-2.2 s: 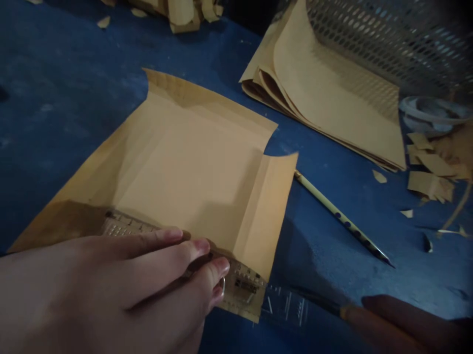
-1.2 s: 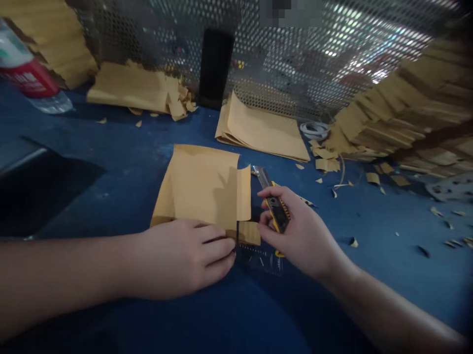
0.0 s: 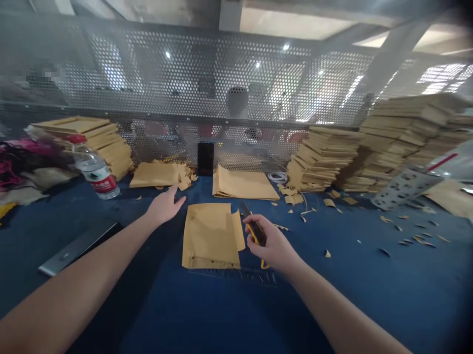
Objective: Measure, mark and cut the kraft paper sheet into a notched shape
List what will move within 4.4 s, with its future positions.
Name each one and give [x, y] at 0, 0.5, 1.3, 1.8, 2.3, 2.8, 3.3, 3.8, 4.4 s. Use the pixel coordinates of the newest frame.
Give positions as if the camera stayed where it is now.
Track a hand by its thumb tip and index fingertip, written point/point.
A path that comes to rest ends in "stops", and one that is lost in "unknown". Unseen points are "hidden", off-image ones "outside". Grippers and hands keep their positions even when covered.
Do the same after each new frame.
notched kraft paper sheet: [211, 236] [212, 235] [219, 229] [216, 258] [215, 251] [217, 235] stops
clear plastic ruler: [233, 274] [233, 274] [252, 300] [216, 313] [218, 297] [232, 278] [212, 274] [220, 273] [232, 282]
yellow and black utility knife: [256, 234] [249, 229] [257, 222] [257, 220] [252, 240] [255, 223] [246, 234] [253, 223] [282, 242]
left hand: [187, 198]/[184, 191] [199, 220]/[197, 209] [222, 283]/[226, 274] [223, 264]/[226, 254] [220, 255]/[221, 245] [221, 262]/[224, 246] [223, 261]/[221, 241] [221, 261]/[228, 246] [235, 285]/[231, 247]
right hand: [243, 235]/[243, 223] [238, 232]/[240, 224] [247, 225]/[249, 215] [247, 233]/[247, 215] [243, 257]/[245, 237] [251, 233]/[246, 220] [242, 247]/[237, 231] [247, 232]/[245, 220] [273, 227]/[261, 217]

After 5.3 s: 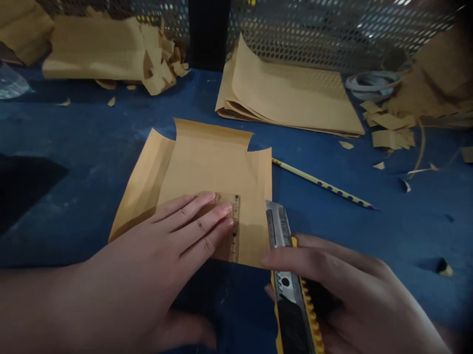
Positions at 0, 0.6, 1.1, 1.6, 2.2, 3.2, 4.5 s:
yellow and black utility knife: [291, 300] [286, 293] [283, 293] [282, 292] [283, 291] [285, 292] [298, 293]
right hand: [279, 279]/[259, 265] [276, 280]/[259, 263] [288, 286]/[261, 264] [288, 280]/[258, 261] [281, 282]/[258, 265] [277, 283]/[258, 264] [281, 289]/[275, 269]

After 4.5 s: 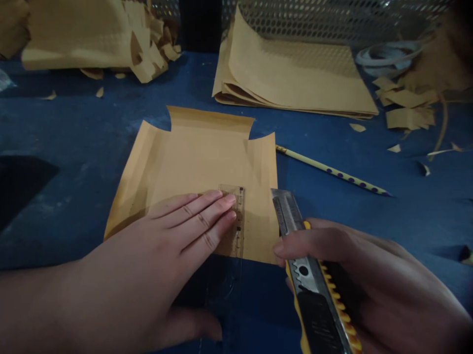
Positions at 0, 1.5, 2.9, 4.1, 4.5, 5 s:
clear plastic ruler: [225, 270] [225, 270] [221, 283] [219, 289] stops
left hand: [218, 324]/[237, 217] [219, 323]/[236, 217] [222, 331]/[234, 216] [223, 330]/[233, 214] [224, 338]/[234, 217] [222, 343]/[235, 215]
right hand: [291, 286]/[285, 267] [290, 279]/[285, 256] unknown

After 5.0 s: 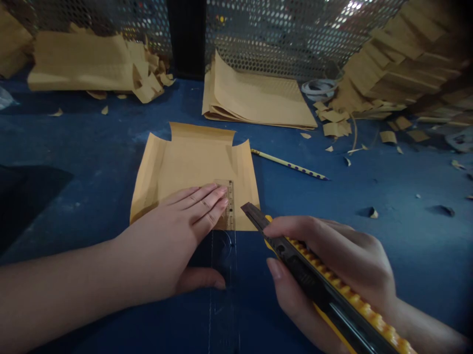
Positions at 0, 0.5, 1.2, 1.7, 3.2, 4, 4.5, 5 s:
yellow and black utility knife: [319, 285] [312, 281] [305, 281] [305, 282] [305, 282] [284, 288] [259, 295] [288, 298]
right hand: [275, 257]/[268, 240] [270, 252]/[265, 235] [262, 246]/[255, 232] [260, 247]/[257, 233] [262, 247]/[259, 236] [252, 254]/[248, 247] [238, 269]/[231, 258] [272, 293]/[256, 284]

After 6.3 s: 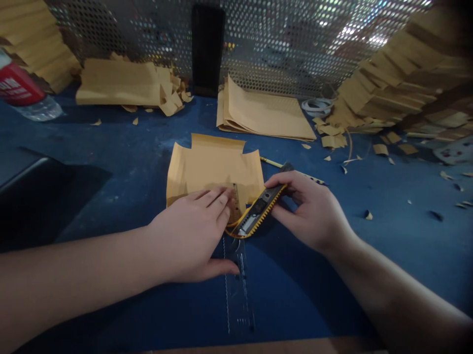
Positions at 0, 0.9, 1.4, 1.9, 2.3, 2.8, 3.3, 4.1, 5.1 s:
clear plastic ruler: [235, 253] [237, 253] [221, 243] [202, 253] [197, 250] [199, 254] [238, 165] [233, 203] [232, 216]
yellow and black utility knife: [260, 207] [269, 217] [264, 228] [265, 229] [264, 228] [266, 232] [294, 189] [323, 176] [290, 182]
left hand: [239, 268]/[234, 201] [238, 252]/[234, 199] [205, 225]/[204, 193] [197, 228]/[190, 221] [198, 264]/[207, 199] [212, 196]/[204, 190] [193, 140]/[180, 146] [210, 213]/[233, 209] [233, 253]/[249, 223]
right hand: [271, 202]/[266, 185] [280, 213]/[272, 195] [278, 218]/[263, 206] [277, 218]/[262, 206] [277, 216]/[262, 205] [278, 218]/[264, 206] [298, 184]/[307, 164] [290, 173]/[309, 157] [280, 222]/[279, 199]

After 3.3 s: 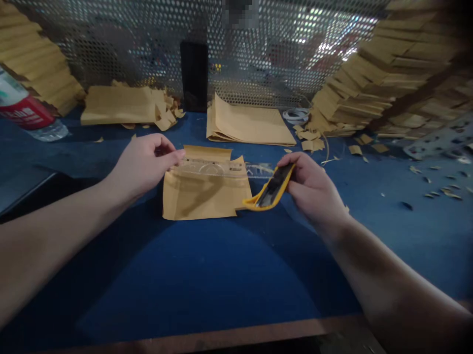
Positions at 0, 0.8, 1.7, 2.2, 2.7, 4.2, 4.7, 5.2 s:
clear plastic ruler: [224, 170] [222, 204] [223, 217] stops
yellow and black utility knife: [273, 188] [293, 175] [273, 183] [271, 185] stops
left hand: [185, 151]/[174, 157] [202, 214]/[223, 210] [224, 249]/[238, 221] [222, 254]/[236, 222] [221, 256]/[234, 223] [221, 260]/[235, 224] [224, 256]/[236, 221] [227, 254]/[236, 218]
right hand: [275, 184]/[280, 166] [268, 174]/[281, 161] [267, 219]/[264, 198] [267, 218]/[267, 201] stops

